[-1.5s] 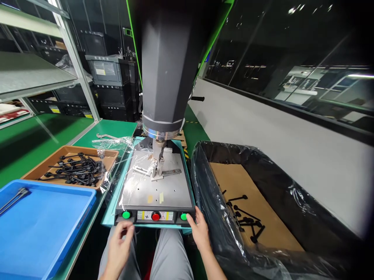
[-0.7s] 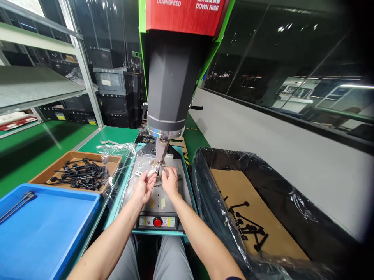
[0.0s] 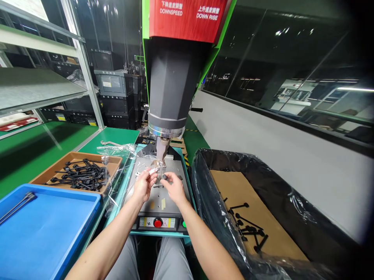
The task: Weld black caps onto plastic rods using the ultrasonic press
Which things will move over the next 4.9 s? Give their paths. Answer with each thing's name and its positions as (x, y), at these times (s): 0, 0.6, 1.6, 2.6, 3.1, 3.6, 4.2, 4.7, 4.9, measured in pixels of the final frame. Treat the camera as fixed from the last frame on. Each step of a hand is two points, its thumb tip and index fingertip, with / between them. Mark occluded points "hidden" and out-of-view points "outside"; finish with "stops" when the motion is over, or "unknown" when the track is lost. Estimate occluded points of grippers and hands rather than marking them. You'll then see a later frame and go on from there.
black plastic rod with round head: (162, 178) (160, 204) hidden hidden hidden hidden hidden hidden hidden
black plastic rod with round head: hidden hidden hidden hidden hidden outside (159, 238) stops
small black cap: hidden hidden hidden hidden hidden (159, 229) (151, 226) (155, 226) (154, 227)
left hand: (150, 171)/(150, 168) (158, 220)/(160, 217) unknown
right hand: (162, 179)/(163, 175) (162, 200)/(164, 191) (175, 229)/(172, 226) unknown

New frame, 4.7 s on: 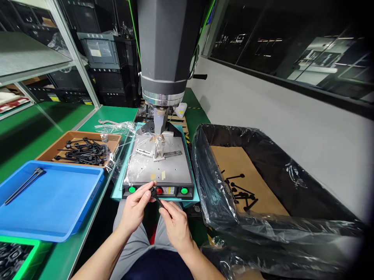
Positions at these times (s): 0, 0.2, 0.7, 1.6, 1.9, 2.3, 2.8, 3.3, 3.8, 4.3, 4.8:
black plastic rod with round head: (158, 201) (158, 202) (158, 202) (160, 200) (161, 193) (160, 186) (162, 163) (156, 152) (158, 143) stops
small black cap: (154, 192) (153, 193) (153, 193) (157, 194) (159, 190) (160, 183) (165, 155) (158, 147) (160, 138) stops
left hand: (149, 192)/(154, 183) (149, 192)/(154, 184) (149, 190)/(153, 184) (156, 198)/(159, 190) (163, 196)/(161, 187) (163, 190)/(165, 186) (154, 164)/(155, 164) (146, 151)/(147, 150) (144, 142)/(145, 141) (145, 142)/(146, 141) (147, 146)/(147, 145)
right hand: (162, 208)/(157, 201) (160, 211)/(155, 216) (159, 211)/(155, 212) (161, 206)/(157, 212) (159, 198)/(155, 194) (168, 188)/(167, 176) (165, 157)/(164, 152) (158, 150)/(156, 144) (158, 139)/(157, 138) (158, 137)/(158, 138) (158, 142)/(160, 136)

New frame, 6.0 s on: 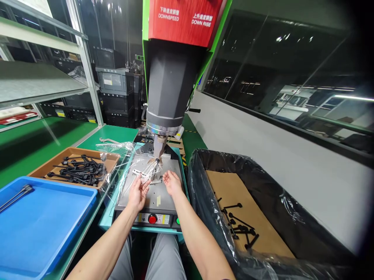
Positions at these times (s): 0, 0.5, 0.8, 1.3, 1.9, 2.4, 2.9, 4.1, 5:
black plastic rod with round head: (157, 166) (157, 166) (157, 166) (157, 166) (157, 166) (157, 166) (157, 166) (157, 165) (156, 203)
small black cap: (158, 160) (158, 160) (158, 160) (158, 160) (158, 160) hidden hidden (157, 161) (157, 199)
left hand: (142, 179)/(141, 174) (137, 181)/(138, 177) (136, 182)/(137, 178) (137, 181)/(137, 177) (118, 225)/(111, 222) (122, 217)/(116, 214) (139, 223)/(138, 221) (147, 173)/(147, 172) (158, 208)/(159, 201)
right hand: (168, 170)/(169, 172) (166, 171)/(167, 173) (165, 172)/(166, 174) (164, 170)/(165, 173) (187, 215)/(193, 210) (182, 222)/(189, 214) (182, 224)/(187, 214) (157, 163)/(158, 160) (157, 205)/(157, 196)

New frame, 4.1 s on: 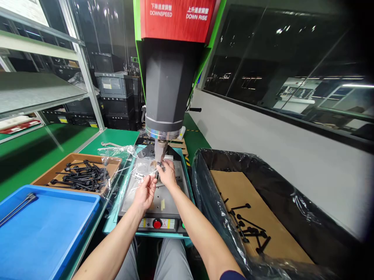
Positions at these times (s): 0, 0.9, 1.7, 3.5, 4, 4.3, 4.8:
black plastic rod with round head: (159, 169) (159, 209) (117, 231) (16, 223) stops
small black cap: (159, 164) (160, 204) (120, 218) (35, 204) stops
left hand: (149, 177)/(149, 176) (162, 214)/(163, 206) (111, 253)/(110, 247) unknown
right hand: (159, 166)/(160, 162) (160, 211)/(160, 202) (119, 248)/(123, 221) unknown

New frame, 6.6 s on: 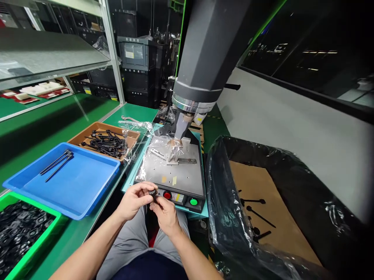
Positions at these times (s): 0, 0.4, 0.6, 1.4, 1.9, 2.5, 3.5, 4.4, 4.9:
black plastic rod with round head: (156, 199) (162, 193) (167, 189) (177, 161) (176, 149) stops
small black cap: (153, 193) (161, 189) (167, 187) (179, 158) (179, 145) (178, 142) stops
left hand: (152, 197)/(152, 188) (162, 195)/(162, 185) (166, 191)/(168, 186) (169, 156)/(171, 155) (170, 149)/(170, 148) (171, 148)/(171, 148) (174, 153)/(173, 153) (174, 157)/(173, 156) (169, 186)/(169, 185)
right hand: (152, 203)/(150, 208) (162, 198)/(160, 189) (167, 194)/(166, 183) (179, 161)/(178, 156) (180, 148)/(178, 143) (175, 140)/(177, 140) (186, 153)/(186, 143) (191, 149)/(190, 151) (200, 163)/(195, 165)

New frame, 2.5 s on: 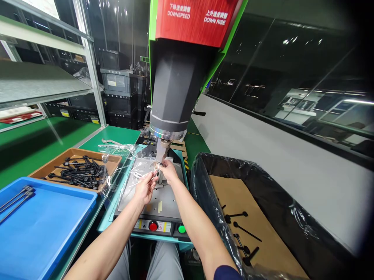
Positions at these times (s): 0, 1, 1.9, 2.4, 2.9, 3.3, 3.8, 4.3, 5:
clear plastic film sheet: (132, 166) (132, 166) (132, 166) (132, 166) (132, 166) (132, 166) (134, 172) (139, 172) (140, 174)
left hand: (153, 173)/(153, 173) (156, 177)/(156, 177) (157, 182)/(156, 180) (154, 216)/(153, 215) (110, 231)/(101, 225) (122, 223)/(116, 217) (113, 202)/(113, 200) (117, 194)/(115, 194) (113, 198)/(113, 196)
right hand: (157, 163)/(159, 163) (168, 176)/(168, 166) (174, 171)/(172, 174) (183, 185)/(179, 187) (184, 225)/(193, 216) (185, 229)/(191, 219) (176, 165)/(175, 168) (182, 167)/(187, 164) (182, 171)/(185, 169)

